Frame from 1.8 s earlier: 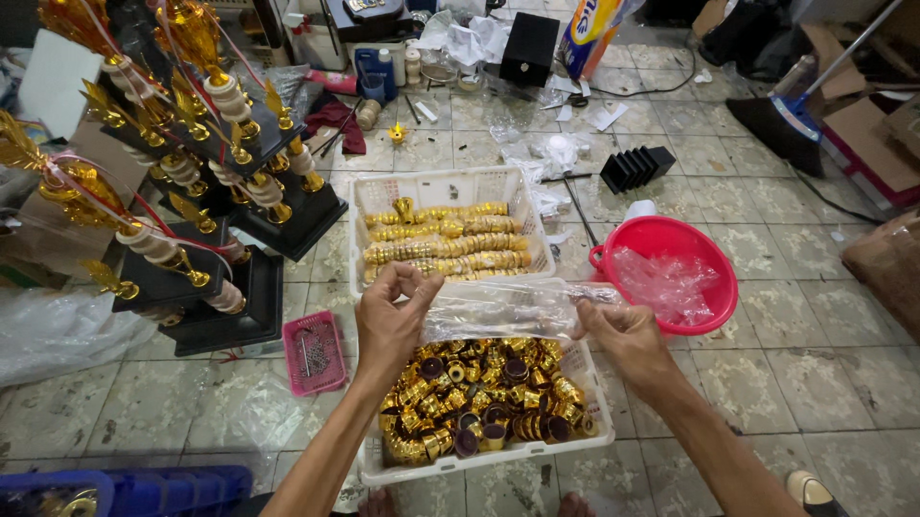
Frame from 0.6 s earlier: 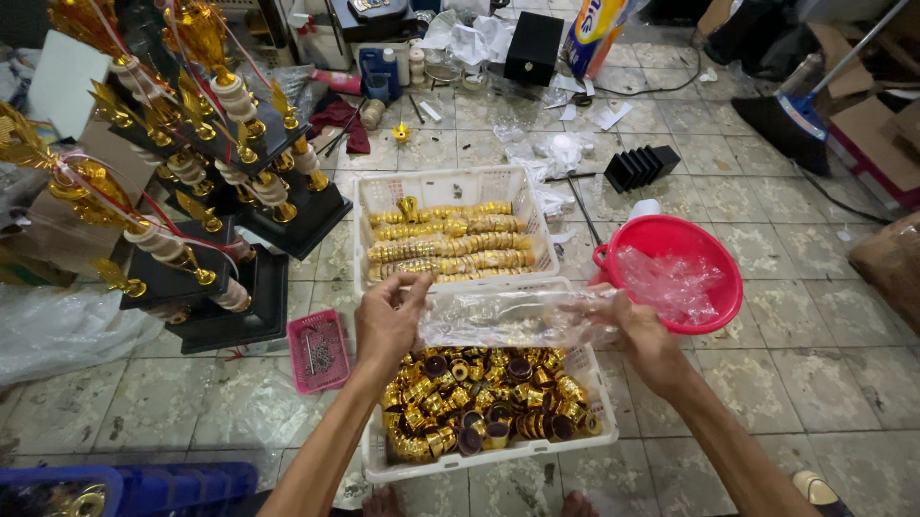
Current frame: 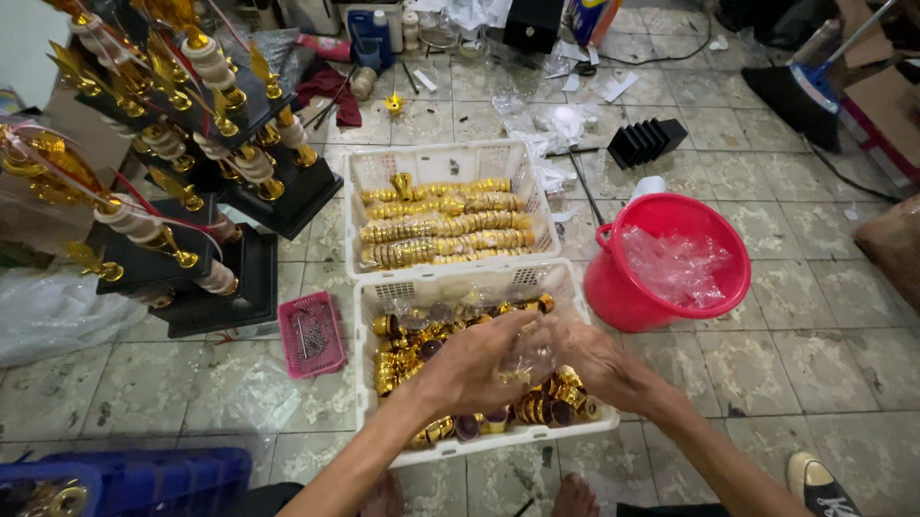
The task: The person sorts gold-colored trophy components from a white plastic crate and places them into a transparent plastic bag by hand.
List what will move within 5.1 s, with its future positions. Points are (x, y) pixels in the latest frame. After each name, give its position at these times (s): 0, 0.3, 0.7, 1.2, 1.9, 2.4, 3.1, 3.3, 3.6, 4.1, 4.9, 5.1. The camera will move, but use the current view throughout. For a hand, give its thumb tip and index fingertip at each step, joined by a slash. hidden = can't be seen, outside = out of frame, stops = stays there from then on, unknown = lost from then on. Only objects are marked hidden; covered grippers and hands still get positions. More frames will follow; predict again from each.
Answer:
transparent plastic bag: (523, 359) (521, 351) (513, 356) (472, 329) (476, 338) (485, 343) (491, 354) (495, 361) (491, 359) (492, 349) (480, 376) (471, 391)
gold cup-shaped trophy component: hidden hidden hidden hidden (526, 324) (554, 317) (539, 351) (531, 358) (521, 353) (517, 345) (505, 353) (493, 359)
left hand: (522, 386)/(540, 313) (491, 385)/(512, 346) (490, 399)/(522, 337) (454, 365)/(473, 305) (452, 374)/(476, 313) (461, 375)/(484, 316) (481, 390)/(496, 339) (491, 395)/(501, 351) (507, 388)/(500, 350) (519, 379)/(506, 349) (533, 363)/(516, 345) (517, 372)/(515, 331)
right hand: (551, 317)/(515, 336) (563, 312)/(540, 358) (558, 291)/(512, 347) (479, 320)/(483, 325) (523, 314)/(522, 305) (570, 316)/(544, 290) (543, 369)/(530, 335) (538, 372)/(531, 342) (537, 355)/(523, 326) (519, 345)/(518, 343) (512, 379)/(508, 373) (511, 363)/(495, 365)

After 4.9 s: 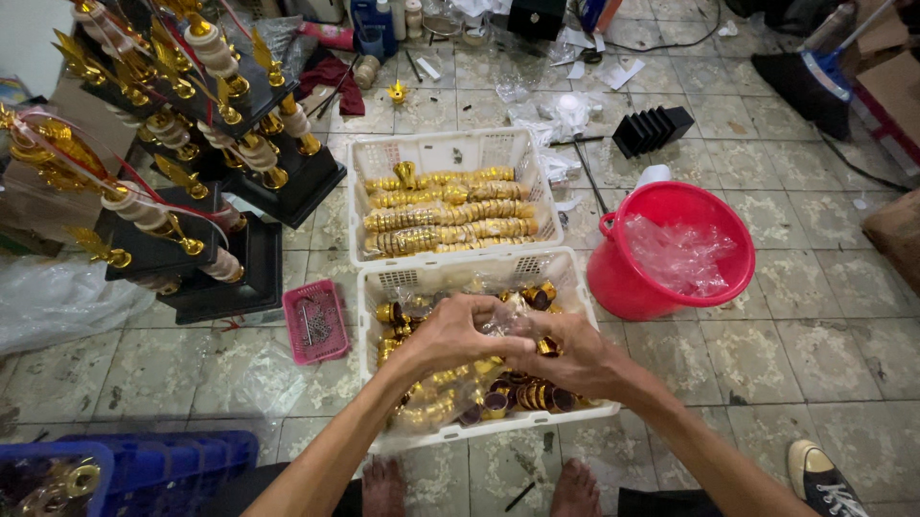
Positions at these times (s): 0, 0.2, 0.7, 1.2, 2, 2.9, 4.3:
transparent plastic bag: (482, 359) (472, 373) (479, 367) (478, 375) (497, 373) (518, 346) (544, 271)
gold cup-shaped trophy component: (506, 336) (494, 341) (496, 346) (498, 363) (476, 392) (458, 382) (489, 322)
left hand: (534, 346)/(517, 328) (518, 354)/(516, 315) (521, 363)/(521, 313) (508, 342)/(507, 348) (520, 347)/(526, 348) (502, 357)/(498, 362) (486, 299)/(505, 278)
right hand: (514, 362)/(509, 356) (512, 346)/(497, 347) (529, 367)/(534, 360) (544, 363)/(540, 351) (510, 388)/(490, 374) (555, 352)/(552, 364) (561, 338)/(550, 320)

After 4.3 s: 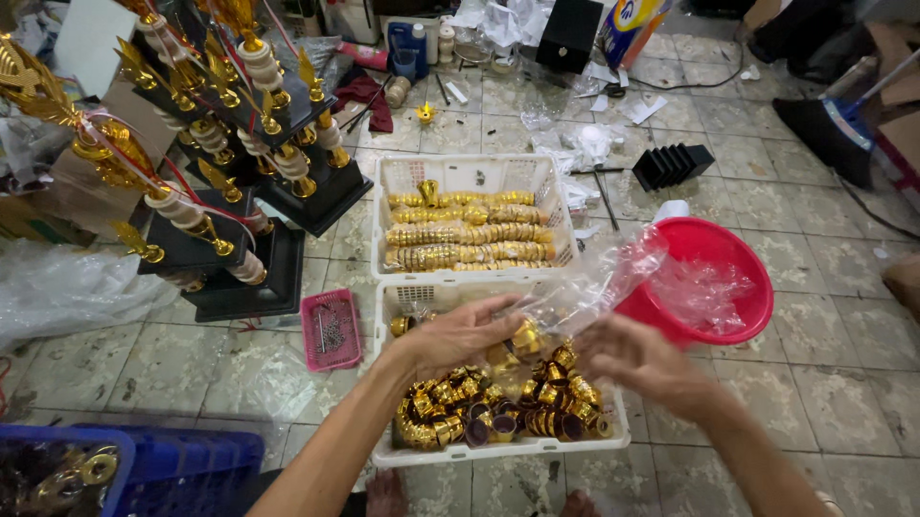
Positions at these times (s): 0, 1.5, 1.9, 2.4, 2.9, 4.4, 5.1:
transparent plastic bag: (575, 297) (579, 294) (585, 301) (579, 308) (566, 322) (569, 343) (575, 341)
gold cup-shaped trophy component: (517, 343) (519, 319) (530, 334) (537, 336) (536, 344) (510, 349) (508, 347)
left hand: (518, 321)/(533, 301) (508, 321)/(516, 302) (507, 330)/(537, 325) (522, 330)/(530, 351) (524, 335)/(519, 347) (516, 359)/(519, 322) (502, 358)/(498, 341)
right hand: (587, 364)/(574, 345) (715, 288)/(693, 268) (583, 358)/(602, 295) (537, 368)/(549, 333) (548, 360)/(553, 362) (646, 288)/(624, 286) (665, 300)/(657, 294)

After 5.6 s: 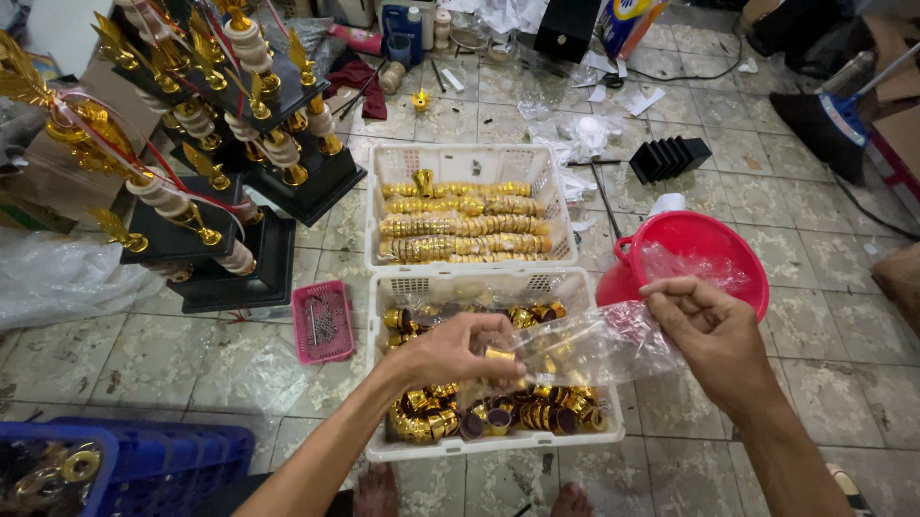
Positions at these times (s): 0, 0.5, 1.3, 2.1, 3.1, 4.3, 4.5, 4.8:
transparent plastic bag: (578, 348) (552, 314) (571, 330) (579, 344) (570, 333) (545, 313) (550, 314) (555, 318)
gold cup-shaped trophy component: (500, 360) (490, 341) (489, 344) (492, 347) (478, 356) (462, 315) (470, 316) (479, 326)
gold cup-shaped trophy component: hidden hidden hidden hidden hidden (644, 278) (664, 311) (636, 310)
left hand: (518, 371)/(514, 357) (511, 339)/(509, 335) (513, 362)/(509, 352) (512, 367)/(520, 338) (512, 345)/(515, 324) (499, 325)/(486, 298) (502, 325)/(492, 300) (511, 340)/(499, 317)
right hand: (653, 303)/(642, 295) (648, 333)/(633, 296) (654, 337)/(663, 335) (672, 350)/(634, 320) (650, 332)/(650, 309) (659, 272)/(647, 254) (680, 330)/(667, 299) (646, 332)/(638, 319)

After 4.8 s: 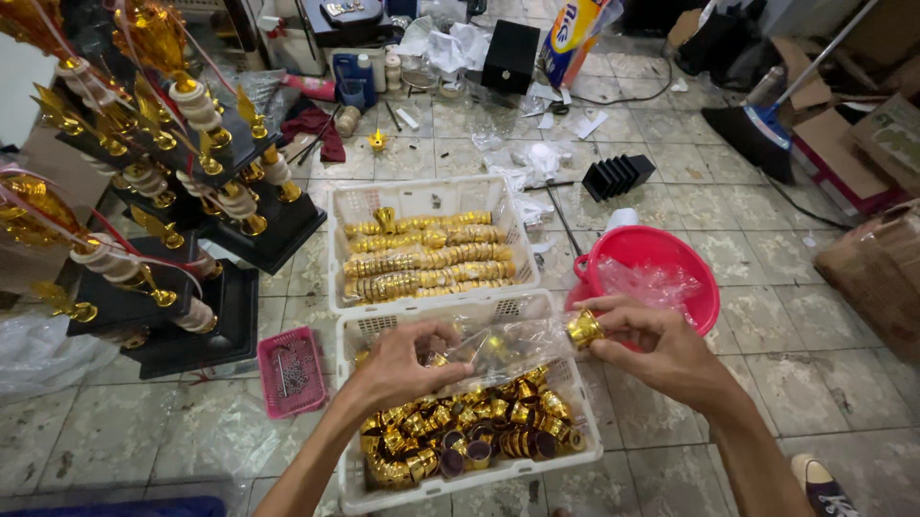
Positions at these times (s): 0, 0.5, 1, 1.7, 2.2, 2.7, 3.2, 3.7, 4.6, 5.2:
transparent plastic bag: (510, 345) (507, 346) (507, 344) (506, 377) (507, 396) (520, 390) (503, 420) (498, 435) (499, 401) (503, 409)
gold cup-shaped trophy component: (437, 360) (439, 362) (442, 362) (456, 392) (462, 400) (453, 410) (441, 436) (440, 448) (449, 423) (452, 430)
gold cup-shaped trophy component: (584, 329) (568, 326) (557, 330) (538, 371) (517, 399) (511, 392) (528, 408) (531, 420) (493, 390) (504, 406)
left hand: (469, 371)/(457, 349) (472, 368)/(465, 351) (471, 368)/(466, 346) (473, 389)/(481, 366) (477, 397)/(505, 385) (467, 385)/(504, 366) (482, 402)/(513, 389) (479, 420)/(509, 416) (460, 402)/(498, 384) (457, 395)/(494, 390)
right hand: (595, 349)/(587, 337) (584, 352)/(577, 347) (575, 347)/(570, 345) (580, 376)/(570, 382) (569, 431)/(552, 399) (618, 367)/(586, 361) (533, 448)/(505, 374) (525, 466)/(510, 414) (629, 328)/(624, 365) (576, 410)/(551, 407)

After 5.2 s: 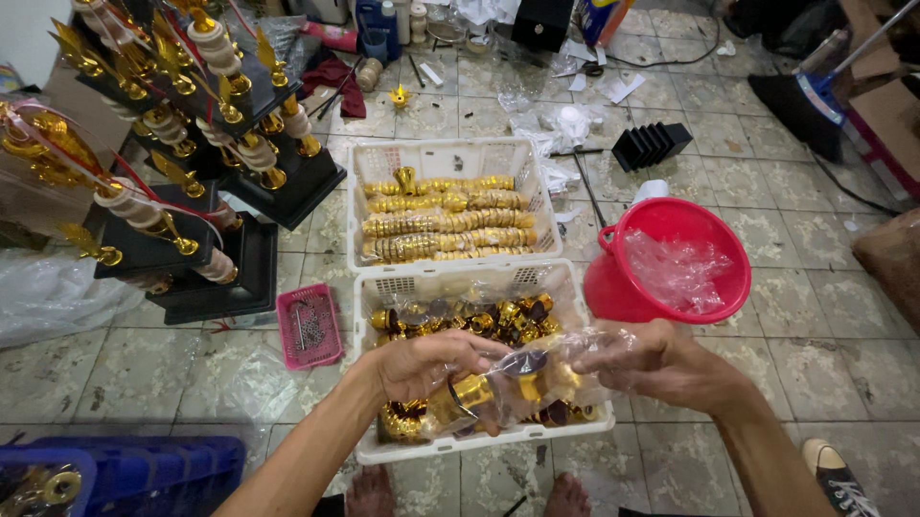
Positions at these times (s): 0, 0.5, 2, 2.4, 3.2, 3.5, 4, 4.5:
transparent plastic bag: (525, 376) (532, 381) (517, 388) (540, 348) (526, 358) (527, 361) (538, 362) (524, 341)
gold cup-shaped trophy component: (470, 393) (472, 399) (464, 364) (484, 304) (479, 304) (484, 313) (503, 314) (466, 294)
gold cup-shaped trophy component: (526, 373) (522, 390) (530, 390) (549, 344) (516, 348) (513, 354) (525, 335) (487, 309)
left hand: (478, 359)/(514, 357) (491, 378)/(529, 380) (481, 340)/(514, 350) (479, 331)/(482, 304) (473, 316)/(482, 318) (493, 336)/(496, 329) (519, 355)/(514, 330) (494, 332)/(458, 293)
right hand: (603, 382)/(577, 377) (565, 396)/(540, 369) (563, 403)/(580, 438) (578, 393)/(554, 363) (563, 416)/(526, 375) (558, 419)/(536, 413) (563, 423)/(575, 434) (563, 398)/(551, 403)

